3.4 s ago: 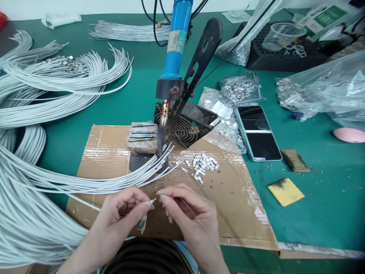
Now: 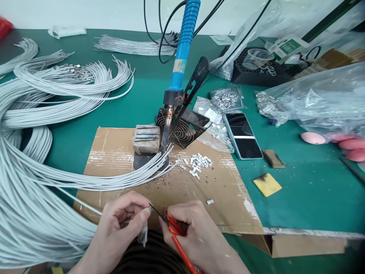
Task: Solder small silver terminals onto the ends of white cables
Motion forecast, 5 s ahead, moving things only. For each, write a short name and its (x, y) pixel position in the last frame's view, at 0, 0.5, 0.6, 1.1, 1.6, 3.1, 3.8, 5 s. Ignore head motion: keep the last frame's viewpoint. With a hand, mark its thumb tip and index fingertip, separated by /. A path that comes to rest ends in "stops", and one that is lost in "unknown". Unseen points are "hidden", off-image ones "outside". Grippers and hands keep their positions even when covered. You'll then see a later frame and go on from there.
red-handled scissors: (174, 231) (232, 215) (246, 211) (324, 190) stops
white cable: (91, 209) (91, 209) (91, 209) (94, 204) (95, 201) (98, 202) (97, 200) (99, 198)
thin solder wire: hidden hidden hidden (233, 229) (183, 217) (180, 212) (176, 209) (201, 213)
small silver terminal: (210, 202) (210, 202) (210, 202) (210, 202) (210, 202) (210, 202) (210, 202) (164, 194)
left hand: (152, 208)/(150, 212) (150, 198)/(150, 199) (148, 196)/(143, 202) (153, 198)/(144, 207) (156, 200)/(144, 209) (156, 199)/(154, 218) (159, 199)/(150, 204) (156, 192)/(148, 196)

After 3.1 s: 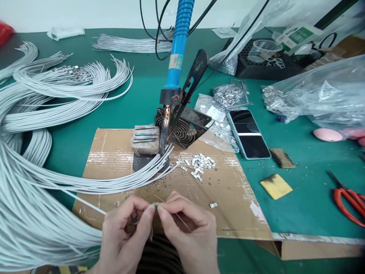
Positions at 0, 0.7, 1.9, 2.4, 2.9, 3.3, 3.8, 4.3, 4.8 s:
white cable: (94, 208) (93, 206) (95, 203) (97, 202) (100, 201) (96, 201) (99, 199) (101, 198) (102, 195)
thin solder wire: (180, 218) (175, 215) (202, 219) (195, 218) (186, 230) (209, 219) (202, 217) (198, 214) (181, 188)
small silver terminal: (213, 205) (213, 205) (164, 198) (156, 201) (155, 203) (172, 196) (158, 199) (160, 197) (159, 182)
left hand: (154, 204)/(152, 224) (157, 204)/(148, 208) (154, 196)/(146, 201) (156, 197)/(150, 204) (161, 194)/(150, 206) (156, 196)/(148, 204) (159, 199)/(151, 205) (160, 197)/(153, 203) (156, 183)/(149, 189)
right hand: (157, 206)/(154, 219) (153, 196)/(161, 217) (163, 195)/(162, 198) (156, 196)/(152, 198) (159, 204)/(151, 201) (175, 190)/(171, 193) (160, 192)/(155, 192) (167, 191)/(157, 186) (187, 182)/(184, 198)

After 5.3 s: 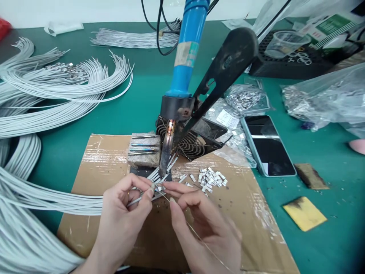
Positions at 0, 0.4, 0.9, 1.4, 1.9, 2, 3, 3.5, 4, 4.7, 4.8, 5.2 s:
white cable: (94, 214) (99, 208) (99, 207) (99, 206) (97, 208) stops
thin solder wire: (195, 233) (203, 223) (205, 221) (207, 224) (207, 224) (208, 225) (207, 225) (207, 225) (208, 226) (204, 225) stops
small silver terminal: (159, 188) (163, 181) stops
left hand: (158, 193)/(153, 198) (160, 185)/(157, 189) (161, 181)/(158, 185) (156, 177)/(155, 185) (156, 177)/(156, 185) (157, 177)/(156, 185) (160, 180)/(158, 186) (158, 179)/(157, 184) (158, 182)/(157, 188) (159, 184)/(156, 188) (159, 182)/(157, 186) (157, 182)/(155, 186)
right hand: (173, 199)/(175, 215) (179, 190)/(181, 206) (177, 188)/(181, 204) (177, 187)/(182, 205) (178, 186)/(182, 204) (178, 186)/(181, 204) (176, 188)/(181, 203) (176, 187)/(180, 204) (174, 187)/(179, 203) (171, 189)/(175, 202) stops

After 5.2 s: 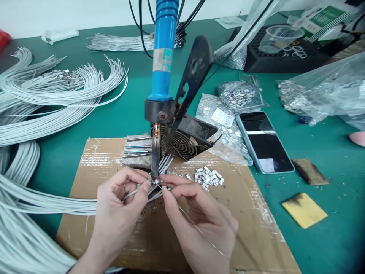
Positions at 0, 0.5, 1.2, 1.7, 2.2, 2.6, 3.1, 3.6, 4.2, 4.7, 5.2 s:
white cable: (89, 214) (90, 214) (91, 214) (90, 214) (89, 215) (90, 215) (89, 220) (80, 243) (76, 250) outside (95, 258)
thin solder wire: (194, 225) (195, 225) (195, 225) (195, 226) (192, 223) (192, 226) (207, 231) (202, 241) (196, 253) outside (261, 251)
small silver terminal: (156, 181) (156, 181) (156, 181) (156, 182) (156, 182) (156, 183) (158, 195) (156, 223) (158, 234) (158, 272) (157, 215)
left hand: (150, 184)/(148, 188) (152, 185)/(149, 189) (151, 184)/(150, 190) (151, 183)/(151, 188) (151, 184)/(151, 190) (150, 184)/(149, 190) (152, 195)/(147, 203) (150, 218)/(143, 231) (132, 220)/(136, 227) (118, 214)/(126, 213) (157, 266)/(158, 246)
right hand: (165, 189)/(167, 202) (165, 189)/(166, 202) (165, 189)/(167, 203) (165, 189)/(166, 201) (163, 189)/(162, 200) (164, 190)/(163, 200) (223, 186)/(208, 191) (206, 207)/(188, 216) (161, 214)/(167, 242) (158, 249)/outside (208, 197)/(205, 194)

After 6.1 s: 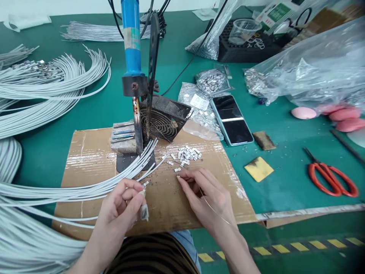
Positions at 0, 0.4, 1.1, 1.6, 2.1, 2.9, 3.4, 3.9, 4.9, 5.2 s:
white cable: (87, 226) (87, 226) (85, 225) (85, 226) (85, 229) (87, 223) (85, 220) (82, 218) (88, 215) (88, 216)
thin solder wire: (211, 207) (212, 209) (188, 210) (188, 213) (189, 212) (183, 235) (179, 221) (201, 209) (189, 221) (188, 227)
small silver terminal: (178, 177) (174, 180) (149, 200) (151, 204) (152, 211) (148, 200) (148, 197) (159, 193) (149, 200) (150, 201)
left hand: (148, 189)/(145, 192) (150, 194)/(143, 201) (150, 199)/(148, 213) (155, 203)/(146, 216) (155, 209)/(145, 222) (148, 194)/(143, 207) (151, 192)/(142, 204) (151, 197)/(144, 203) (142, 190)/(142, 201) (143, 190)/(143, 201)
right hand: (181, 176)/(178, 179) (179, 181)/(174, 180) (150, 197)/(147, 200) (148, 203)/(143, 202) (146, 214)/(146, 215) (149, 202)/(142, 204) (151, 200)/(141, 200) (158, 186)/(158, 192) (149, 194)/(146, 199) (152, 198)/(145, 196)

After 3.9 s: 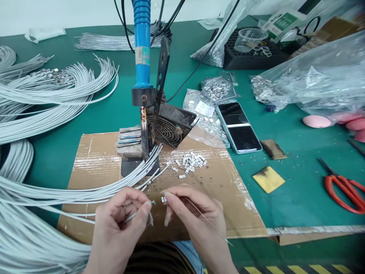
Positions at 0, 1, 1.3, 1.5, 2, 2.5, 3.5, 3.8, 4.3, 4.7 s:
white cable: (88, 221) (93, 218) (94, 219) (92, 219) (94, 218) (96, 216) (90, 212) (89, 208) (92, 206) (92, 201)
thin solder wire: (206, 219) (194, 231) (193, 237) (203, 233) (207, 225) (205, 226) (173, 191) (179, 200) (182, 199) (183, 189)
small silver terminal: (164, 199) (154, 207) (155, 208) (160, 205) (160, 203) (159, 201) (150, 179) (148, 172) (149, 169) (148, 163)
left hand: (155, 203)/(148, 210) (146, 196)/(146, 207) (147, 196)/(148, 207) (147, 198)/(147, 207) (157, 206)/(153, 213) (158, 203)/(152, 210) (147, 182)/(142, 189) (145, 175)/(141, 182) (143, 169)/(144, 178) (147, 165)/(144, 169)
right hand: (163, 193)/(162, 198) (154, 201)/(150, 205) (156, 205)/(150, 202) (160, 201)/(155, 200) (161, 198)/(158, 199) (161, 197)/(155, 193) (174, 178)/(174, 197) (161, 177)/(163, 191) (160, 175)/(163, 187) (160, 169)/(163, 181)

